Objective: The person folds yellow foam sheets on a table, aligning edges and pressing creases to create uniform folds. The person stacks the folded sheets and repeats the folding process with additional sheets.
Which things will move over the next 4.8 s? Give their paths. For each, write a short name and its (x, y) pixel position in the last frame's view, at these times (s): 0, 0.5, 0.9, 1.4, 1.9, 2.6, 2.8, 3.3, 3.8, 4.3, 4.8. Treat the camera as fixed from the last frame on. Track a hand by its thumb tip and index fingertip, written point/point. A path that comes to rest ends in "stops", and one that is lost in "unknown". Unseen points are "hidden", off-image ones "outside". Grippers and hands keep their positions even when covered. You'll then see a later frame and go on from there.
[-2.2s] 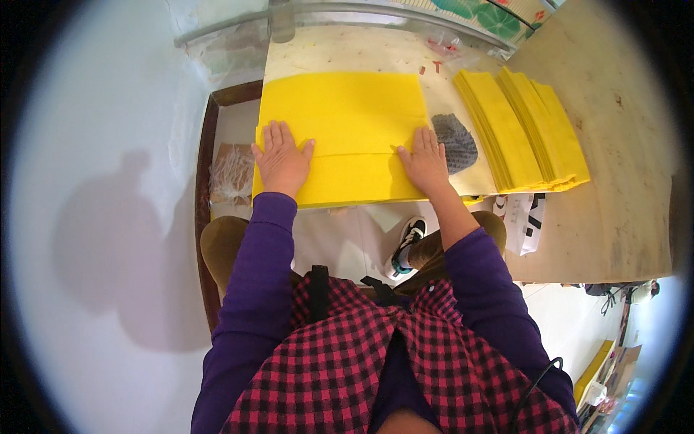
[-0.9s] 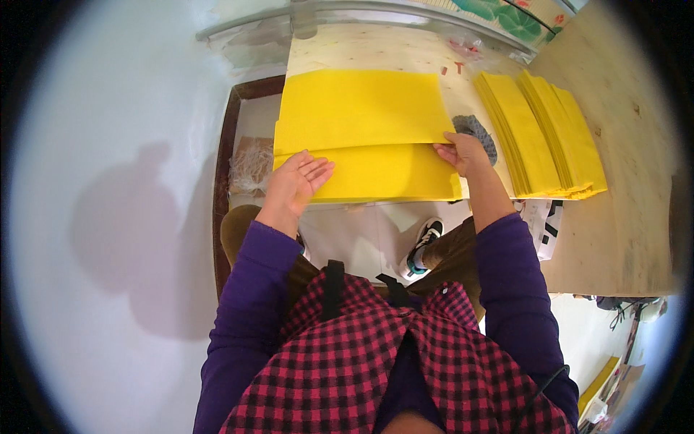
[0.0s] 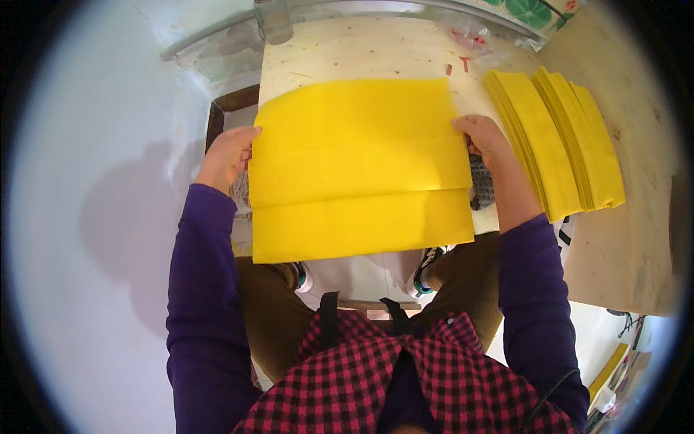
folded yellow foam sheets: (358, 139) (358, 136) (358, 151) (356, 155) (352, 155) (359, 154) (364, 153) (369, 156) (358, 157) stops
left hand: (257, 128)/(263, 132) (259, 115)/(262, 113) (251, 132)/(254, 128) (252, 136)/(256, 134) (251, 131)/(257, 129) (328, 127)/(333, 102) (335, 147)/(334, 120) (335, 158)/(334, 128) (337, 156)/(335, 126) (344, 158)/(338, 130) (341, 159)/(340, 132)
right hand: (453, 120)/(454, 130) (449, 107)/(448, 107) (454, 122)/(454, 119) (454, 137)/(455, 135) (454, 139)/(456, 138) (451, 140)/(453, 139) (450, 137)/(447, 131) (477, 112)/(461, 106) (463, 115)/(453, 109) (465, 118)/(456, 108) (346, 139)/(369, 105)

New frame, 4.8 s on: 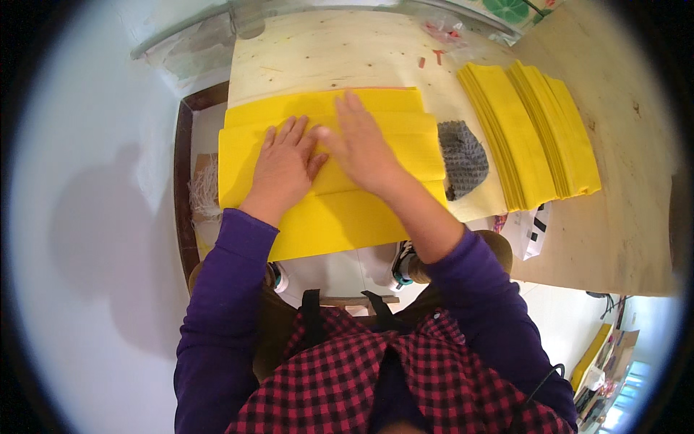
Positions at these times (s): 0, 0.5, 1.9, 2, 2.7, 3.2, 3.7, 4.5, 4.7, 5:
folded yellow foam sheets: (331, 155) (331, 155) (331, 155) (331, 155) (331, 155) (331, 155) (337, 150) (334, 155) (349, 173) (405, 211)
right hand: (323, 135)/(345, 100) (371, 144)/(399, 115) (355, 138)/(384, 107) unknown

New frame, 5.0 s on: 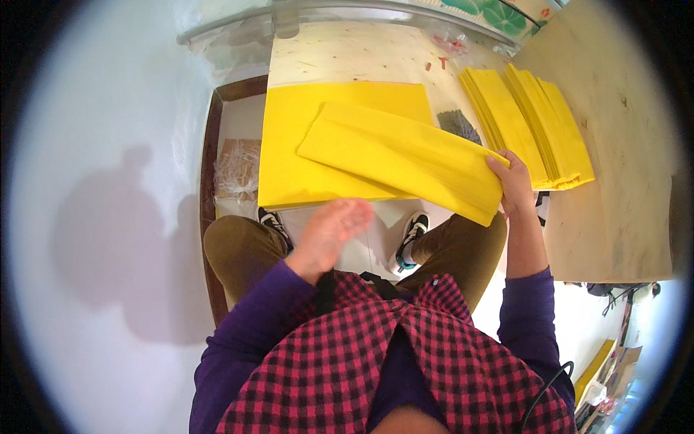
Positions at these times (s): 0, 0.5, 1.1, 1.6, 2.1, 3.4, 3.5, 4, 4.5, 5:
folded yellow foam sheets: (403, 157) (473, 201) (531, 142) (518, 133) (517, 135) (492, 134) (492, 133) (509, 133) (508, 125) (508, 125)
left hand: (346, 197)/(361, 198) (421, 178)/(427, 171) (498, 106)/(498, 102) (492, 94)/(490, 91) (490, 88)/(481, 74) (474, 90)/(465, 89) (475, 90)/(468, 90) (473, 88)/(464, 89) (472, 82)/(457, 88) (387, 64)/(377, 58)
right hand: (488, 156)/(489, 154) (527, 232)/(530, 233) (549, 189)/(549, 190) (539, 178)/(544, 175) (533, 183)/(539, 178) unknown

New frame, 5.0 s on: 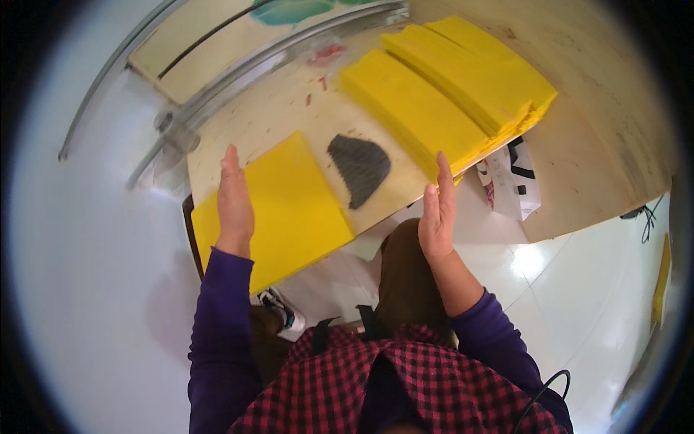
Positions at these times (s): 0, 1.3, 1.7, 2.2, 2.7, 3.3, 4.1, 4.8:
stack of flat yellow foam sheets: (280, 212) (256, 235) stops
left hand: (223, 165)/(231, 150) (207, 258)/(209, 258) (213, 236)/(211, 233) (211, 241)/(209, 235) (214, 246)/(211, 243) (215, 261)/(213, 258) (207, 252)/(206, 247) (210, 250)/(209, 244)
right hand: (423, 185)/(439, 157) (318, 173)/(321, 171) (300, 163)/(303, 156) (301, 160)/(305, 150) (307, 161)/(311, 152) (317, 183)/(319, 174) (313, 176)/(317, 168) (312, 174)/(312, 164)

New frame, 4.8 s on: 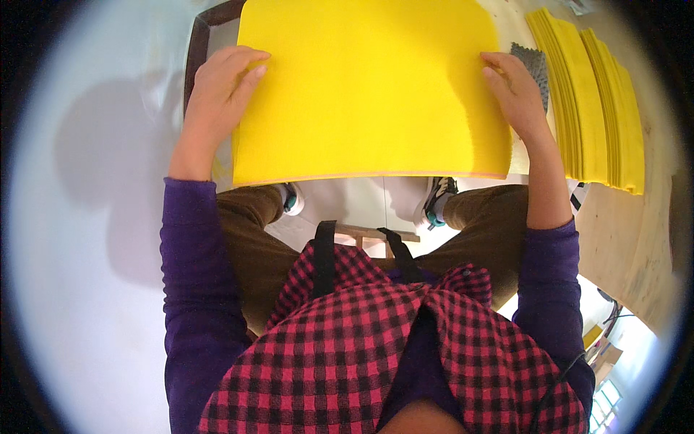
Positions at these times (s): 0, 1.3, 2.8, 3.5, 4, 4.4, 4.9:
left hand: (261, 71)/(262, 60) (265, 120)/(272, 105) (263, 116)/(267, 105) (267, 122)/(268, 112) (264, 125)/(267, 113) (263, 125)/(267, 112) (223, 72)/(217, 49)
right hand: (487, 70)/(488, 59) (503, 120)/(503, 105) (509, 113)/(514, 122) (510, 113)/(514, 121) (508, 114)/(513, 122) (506, 117)/(513, 126) (539, 96)/(517, 84)

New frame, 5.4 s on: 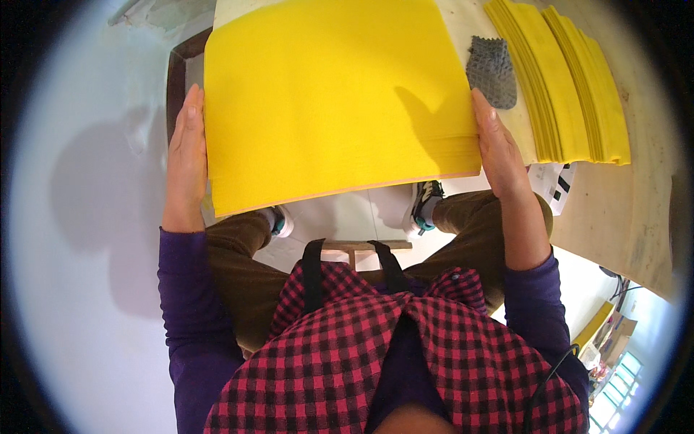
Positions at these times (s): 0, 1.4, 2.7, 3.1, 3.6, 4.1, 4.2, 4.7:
stack of flat yellow foam sheets: (338, 95) (348, 92) (348, 92) (348, 92) (348, 92) (364, 84) (369, 84) (405, 89)
left hand: (189, 105)/(201, 90) (255, 132)/(258, 94) (302, 151)/(306, 113) (299, 141)/(302, 102) (425, 132)/(437, 101) (437, 142)/(451, 110) (437, 141)/(452, 111) (426, 119)/(440, 94)
right hand: (491, 106)/(471, 96) (487, 114)/(481, 105) outside (483, 107)/(477, 101) (465, 143)/(462, 122) (462, 147)/(459, 121) (470, 140)/(463, 115) (500, 130)/(471, 102)

